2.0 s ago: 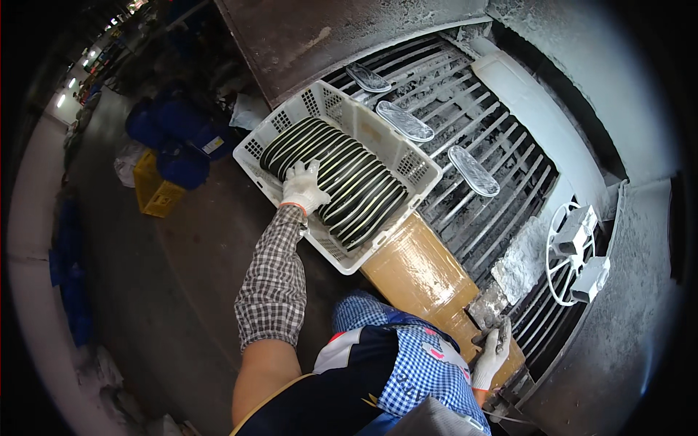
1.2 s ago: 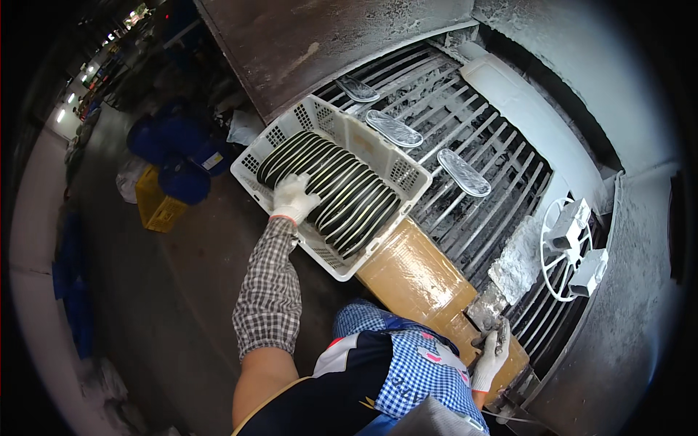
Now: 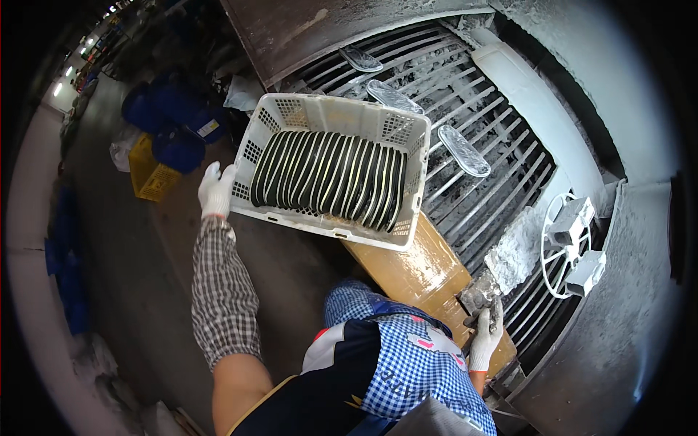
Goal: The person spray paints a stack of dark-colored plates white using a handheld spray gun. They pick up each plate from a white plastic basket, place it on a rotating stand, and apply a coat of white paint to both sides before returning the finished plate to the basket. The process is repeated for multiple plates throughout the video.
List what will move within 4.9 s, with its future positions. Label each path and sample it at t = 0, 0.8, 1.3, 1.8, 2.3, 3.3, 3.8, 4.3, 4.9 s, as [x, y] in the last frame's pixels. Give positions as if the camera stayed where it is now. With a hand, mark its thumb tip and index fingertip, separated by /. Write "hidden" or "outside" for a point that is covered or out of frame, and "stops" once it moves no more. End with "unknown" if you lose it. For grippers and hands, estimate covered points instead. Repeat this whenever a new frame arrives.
white plastic basket: [330, 171] [331, 186] [340, 187] [335, 180] [338, 188] [339, 178] stops
metal spray gun: [486, 308] [478, 299] [484, 302] [486, 309] [483, 300] [488, 319] [487, 325] [484, 318] [486, 317]
stack of black sole plates: [329, 179] [335, 193] [341, 194] [340, 186] [342, 187] [343, 185] [343, 185] [342, 184] [324, 170]
left hand: [229, 166]/[218, 163] [285, 255]/[296, 264] [262, 198]/[240, 179] [267, 199]/[263, 204] [315, 240]/[317, 239] [332, 160]/[318, 144] [343, 157]/[318, 147] [334, 165]/[320, 141] [311, 146]/[305, 126]
right hand: [486, 309]/[495, 296] [478, 303]/[489, 291] [479, 307]/[489, 294] [482, 312]/[489, 300] [480, 307]/[488, 295] [485, 319]/[495, 307] [485, 327]/[496, 317] [484, 317]/[493, 307] [486, 316]/[496, 307]

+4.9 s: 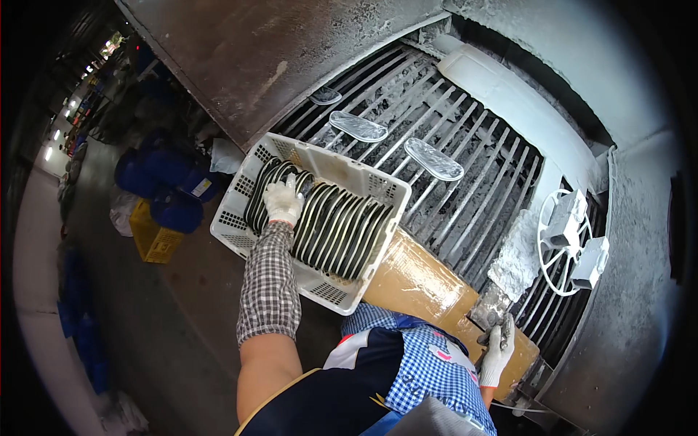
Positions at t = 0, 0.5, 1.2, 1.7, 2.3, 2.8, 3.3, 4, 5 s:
stack of black sole plates: [316, 218] [320, 222] [339, 220] [358, 234] [370, 244] [359, 242] stops
film-covered sole plate: hidden hidden hidden [356, 232] [371, 241] [360, 238] [361, 234] [349, 248] [545, 327]
left hand: [299, 196]/[290, 178] [303, 203]/[293, 176] [325, 199]/[326, 165] [343, 205]/[340, 173] [362, 219]/[370, 205] [355, 219]/[358, 202] [352, 250]/[325, 210] [322, 260]/[317, 242] [483, 296]/[508, 293]
right hand: [498, 327]/[508, 315] [495, 328]/[503, 315] [496, 323]/[506, 309] [498, 329]/[508, 317] [499, 331]/[508, 318] [497, 329]/[506, 316] [497, 331]/[504, 318] [493, 329]/[501, 315] [497, 343]/[522, 324]

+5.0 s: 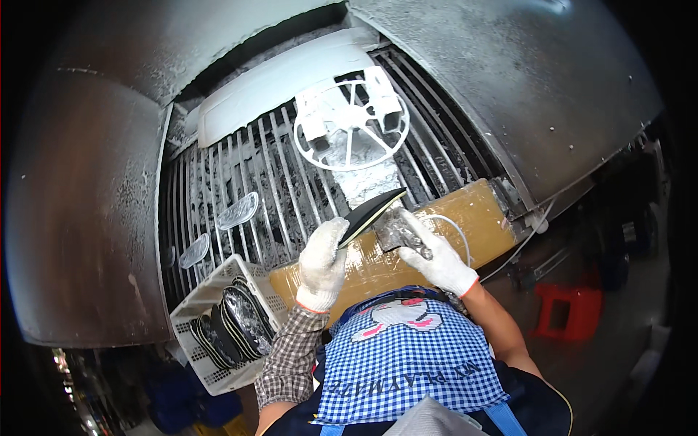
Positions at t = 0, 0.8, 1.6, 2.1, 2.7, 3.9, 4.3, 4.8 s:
metal spray gun: [408, 238] [396, 241] [441, 227] [443, 230] [442, 229] [375, 156] [372, 140] [402, 128]
film-covered sole plate: [369, 215] [376, 206] [319, 96] [340, 83] [339, 89] stops
left hand: [340, 248]/[345, 224] [344, 246]/[354, 221] [264, 112]/[266, 100] [298, 86]/[297, 77] [295, 96]/[295, 96] [350, 167]/[358, 158] stops
right hand: [404, 253]/[406, 211] [386, 255]/[388, 213] [434, 238]/[438, 213] [436, 238]/[441, 214] [435, 238]/[441, 215] [372, 175]/[367, 131] [368, 155]/[366, 115] [399, 138]/[398, 111]

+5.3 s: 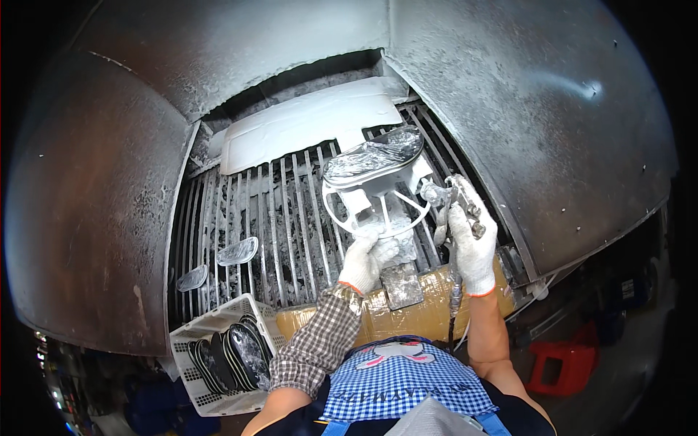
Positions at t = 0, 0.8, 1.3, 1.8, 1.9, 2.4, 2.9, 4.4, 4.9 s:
metal spray gun: [453, 202] [479, 197] [480, 201] [476, 217] [480, 215] [475, 223] [446, 229] [445, 194] [449, 202]
left hand: [372, 234]/[379, 227] [349, 234]/[359, 231] [331, 230]/[342, 226] [311, 218]/[318, 215] [307, 213]/[314, 209] [351, 231]/[360, 228] [344, 235]/[355, 225] [302, 217]/[314, 213] [340, 233]/[349, 229]
right hand: [451, 208]/[453, 183] [479, 202]/[482, 178] [480, 204]/[479, 181] [477, 225]/[476, 199] [478, 223]/[480, 196] [475, 232]/[473, 207] [443, 241]/[438, 213] [443, 199]/[443, 175] [442, 208]/[450, 180]

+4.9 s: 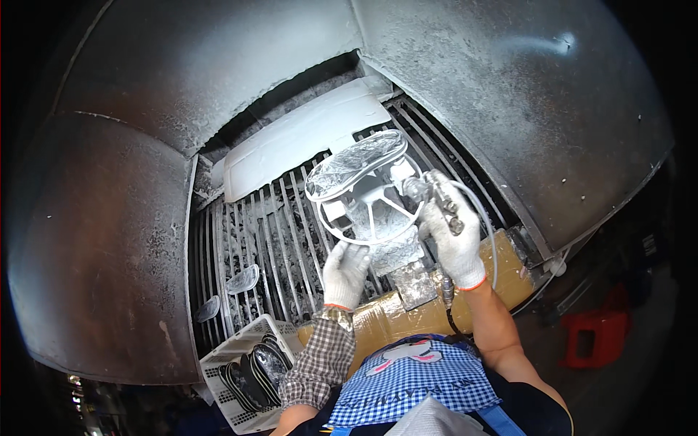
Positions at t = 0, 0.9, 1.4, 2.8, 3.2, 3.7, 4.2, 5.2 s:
metal spray gun: [434, 198] [466, 199] [470, 214] [448, 196] [420, 215] [451, 238] [474, 276] [451, 289]
film-covered sole plate: [356, 166] [356, 166] [356, 166] [356, 166] [356, 166] [356, 166] [354, 165] [317, 281]
left hand: [341, 245]/[349, 239] [319, 243]/[334, 239] [352, 245]/[365, 238] [329, 247]/[345, 236] [337, 246]/[353, 234] [356, 250]/[366, 246] [360, 165]/[368, 165] [324, 278]/[329, 273]
right hand: [427, 207]/[432, 175] [465, 204]/[465, 175] [467, 227]/[467, 196] [444, 206]/[449, 174] [412, 230]/[415, 196] [442, 253]/[448, 218] [466, 293]/[478, 258] [446, 303]/[444, 286]

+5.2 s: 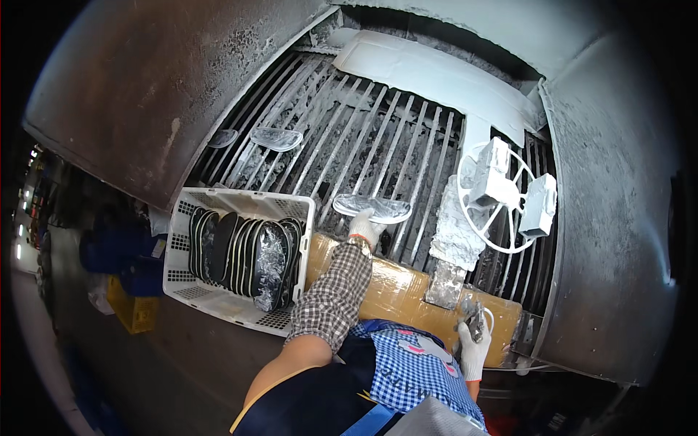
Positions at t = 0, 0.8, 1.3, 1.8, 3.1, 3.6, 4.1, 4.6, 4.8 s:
metal spray gun: [473, 318] [470, 317] [466, 315] [468, 322] [463, 308] [459, 315] [479, 311] [458, 314] [451, 317]
film-covered sole plate: [372, 208] [340, 165] stops
film-covered sole plate: [270, 265] [270, 265] [270, 265] [277, 271] [484, 287] [478, 288] [477, 289] [486, 289] [485, 289]
left hand: [370, 207]/[375, 206] [383, 226]/[382, 219] [274, 227]/[251, 216] [279, 228]/[269, 222] [435, 279]/[449, 272] [431, 278]/[442, 269] [428, 277]/[438, 267] [440, 279]/[451, 266] [441, 278]/[450, 265]
right hand: [462, 325]/[469, 310] [458, 322]/[463, 310] [456, 319]/[457, 318] [456, 325]/[458, 315] [453, 320]/[483, 284] [449, 326]/[476, 289] [467, 320]/[497, 289] [447, 325]/[478, 288] [441, 328]/[466, 289]

